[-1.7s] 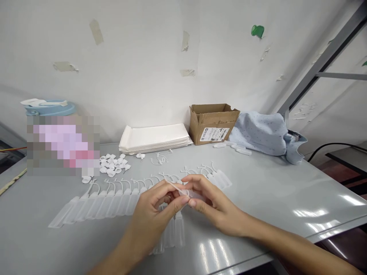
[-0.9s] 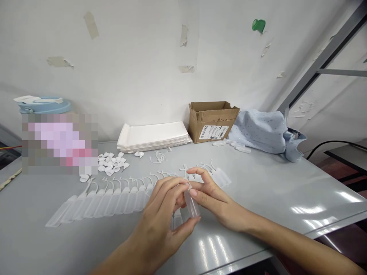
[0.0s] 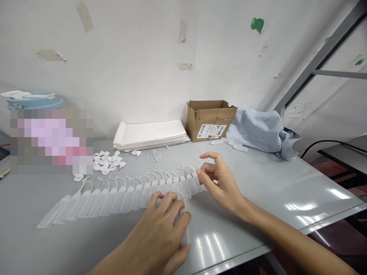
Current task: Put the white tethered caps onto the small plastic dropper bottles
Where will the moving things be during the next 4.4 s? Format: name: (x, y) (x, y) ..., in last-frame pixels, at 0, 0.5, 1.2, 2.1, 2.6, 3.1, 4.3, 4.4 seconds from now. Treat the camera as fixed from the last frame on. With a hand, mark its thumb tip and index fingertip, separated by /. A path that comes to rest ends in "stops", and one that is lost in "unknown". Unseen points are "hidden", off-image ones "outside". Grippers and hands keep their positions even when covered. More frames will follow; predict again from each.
translucent dropper bottle: (217, 142) (217, 142) (217, 142) (217, 142) (218, 141) (219, 145) (196, 187) (196, 186)
white tethered cap: hidden hidden hidden hidden (158, 158) (155, 155) (187, 176) (186, 176)
left hand: (183, 239)/(188, 224) (188, 246)/(187, 226) (191, 241)/(189, 220) (149, 161)/(160, 161) (153, 162)/(160, 163) (152, 158)/(160, 156) (181, 183)/(188, 183) (182, 182)/(187, 184)
right hand: (199, 170)/(200, 161) (198, 171)/(198, 162) (198, 170)/(199, 161) (222, 145)/(217, 145) (215, 145)/(212, 145) (218, 147)/(214, 144) (192, 189)/(184, 172) (192, 191)/(184, 175)

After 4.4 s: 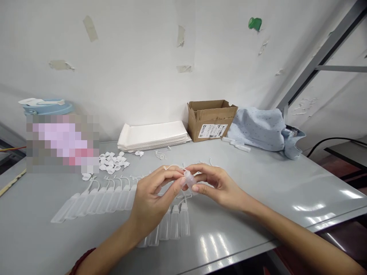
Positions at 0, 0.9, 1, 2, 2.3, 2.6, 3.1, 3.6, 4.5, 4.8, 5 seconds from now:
translucent dropper bottle: (190, 182) (194, 184) (194, 184) (197, 189) (199, 206) (200, 223) (197, 225) (195, 225) stops
white tethered cap: (186, 175) (188, 172) (188, 172) (191, 177) (195, 188) (196, 204) hidden hidden (193, 206) stops
left hand: (181, 180)/(186, 182) (180, 184)/(193, 175) (179, 184)/(193, 175) (192, 196)/(194, 179) (191, 214)/(202, 197) (197, 229)/(203, 213) (192, 231)/(199, 216) (194, 232)/(197, 217) (157, 160)/(164, 161) (161, 156)/(164, 158) (163, 156)/(165, 161)
right hand: (191, 189)/(184, 173) (192, 185)/(193, 175) (191, 184)/(193, 175) (190, 184)/(196, 180) (208, 152)/(206, 167) (213, 144)/(213, 158) (212, 145)/(213, 159) (213, 144)/(214, 158) (229, 148)/(224, 143) (231, 146)/(226, 142) (232, 146)/(227, 142)

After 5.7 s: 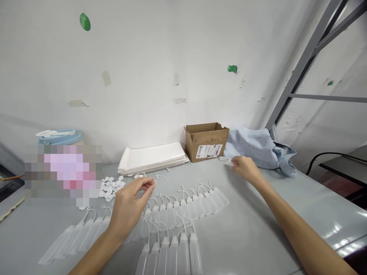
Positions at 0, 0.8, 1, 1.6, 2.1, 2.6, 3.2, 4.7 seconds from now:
translucent dropper bottle: (229, 163) (190, 210) (190, 209) (191, 205) (189, 215) (191, 221) (194, 224) (206, 253)
white tethered cap: (155, 181) (183, 203) (185, 203) (186, 198) (191, 200) (192, 208) (192, 205) hidden
left hand: (155, 184)/(155, 183) (176, 207)/(183, 208) (178, 210)/(187, 208) (178, 209)/(190, 204) (191, 221)/(188, 200) (189, 223)/(195, 204) (192, 230)/(195, 205) (211, 272)/(206, 242)
right hand: (232, 168)/(229, 165) (188, 215)/(183, 203) (189, 214)/(182, 197) (187, 213)/(187, 198) (191, 213)/(193, 202) (187, 230)/(194, 207) (192, 218)/(192, 208) (214, 171)/(218, 173)

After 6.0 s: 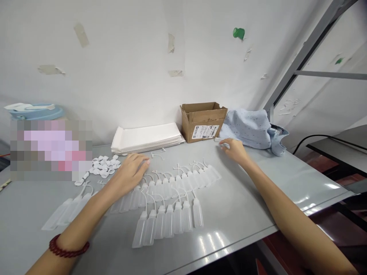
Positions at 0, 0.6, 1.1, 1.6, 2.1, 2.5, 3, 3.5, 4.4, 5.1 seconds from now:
translucent dropper bottle: (225, 145) (225, 144) (228, 144) (224, 144) (188, 171) (187, 177) (187, 172) (191, 186) (206, 215) (203, 215)
white tethered cap: hidden hidden (157, 159) (153, 157) (179, 174) (180, 176) (183, 170) (187, 173) hidden hidden
left hand: (152, 161)/(153, 161) (160, 161)/(158, 164) (159, 160)/(158, 159) (155, 157)/(157, 158) (176, 170)/(178, 168) (179, 173)/(181, 172) (180, 176)/(183, 173) (193, 194)/(194, 177) (211, 227)/(209, 209) (210, 227)/(207, 206)
right hand: (224, 147)/(219, 145) (226, 147)/(221, 143) (231, 147)/(226, 142) (221, 147)/(217, 142) (189, 175)/(185, 168) (187, 182)/(180, 173) (185, 179)/(183, 169) (189, 182)/(191, 175) (206, 153)/(207, 156) (208, 149)/(209, 153)

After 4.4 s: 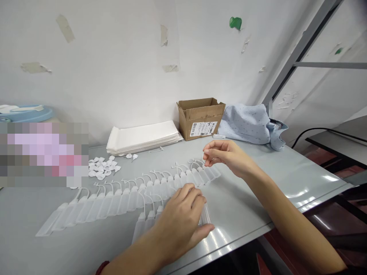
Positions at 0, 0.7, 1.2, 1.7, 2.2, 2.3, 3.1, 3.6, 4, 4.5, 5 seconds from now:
translucent dropper bottle: (218, 136) (218, 136) (218, 136) (218, 136) (221, 137) (221, 138) (216, 140) (166, 177) (165, 182) (166, 179) (171, 180)
white tethered cap: hidden hidden hidden (163, 147) (162, 147) (161, 149) (155, 170) (169, 177) (169, 179) (170, 176) (173, 177)
left hand: (211, 226)/(208, 208) (210, 226)/(206, 205) (151, 160)/(156, 157) (157, 152)/(166, 151) (167, 156)/(166, 149) (166, 155)/(166, 150) (153, 172)/(155, 171) (166, 178)/(164, 178) (165, 177)/(164, 177) (168, 181)/(173, 178) (168, 179)/(174, 180)
right hand: (204, 151)/(206, 154) (206, 147)/(207, 150) (218, 144)/(213, 141) (221, 143)/(215, 139) (222, 141)/(217, 139) (223, 141)/(217, 138) (211, 142)/(215, 144) (183, 183)/(194, 177) (181, 193)/(191, 184) (181, 190)/(191, 182) (180, 193)/(191, 182)

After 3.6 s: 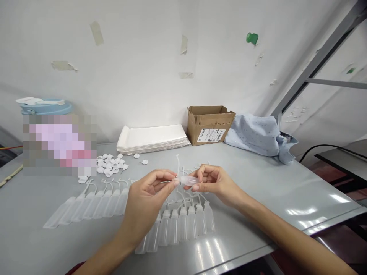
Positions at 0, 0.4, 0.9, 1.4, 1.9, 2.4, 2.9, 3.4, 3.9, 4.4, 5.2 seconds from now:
translucent dropper bottle: (191, 181) (188, 186) (190, 182) (195, 184) (193, 189) (170, 182) (177, 190) (190, 183) (188, 183) (182, 182) (185, 187)
white tethered cap: (180, 180) (180, 182) (181, 180) (185, 181) (182, 184) (171, 175) (176, 177) (183, 167) (182, 168) (173, 176) (176, 182)
left hand: (177, 181)/(175, 181) (177, 180)/(175, 180) (179, 185)/(184, 182) (179, 183)/(185, 184) (183, 184)/(182, 182) (170, 173)/(170, 172) (174, 177)/(175, 173) (150, 164)/(152, 165) (153, 168)/(153, 173) (173, 176)/(173, 175) (176, 179)/(176, 183)
right hand: (194, 188)/(204, 183) (192, 198)/(201, 190) (192, 195)/(201, 188) (191, 198)/(201, 188) (185, 200)/(195, 190) (171, 186)/(169, 169) (178, 186)/(172, 173) (182, 174)/(182, 169) (181, 173)/(180, 169) (177, 182)/(174, 176) (179, 186)/(177, 180)

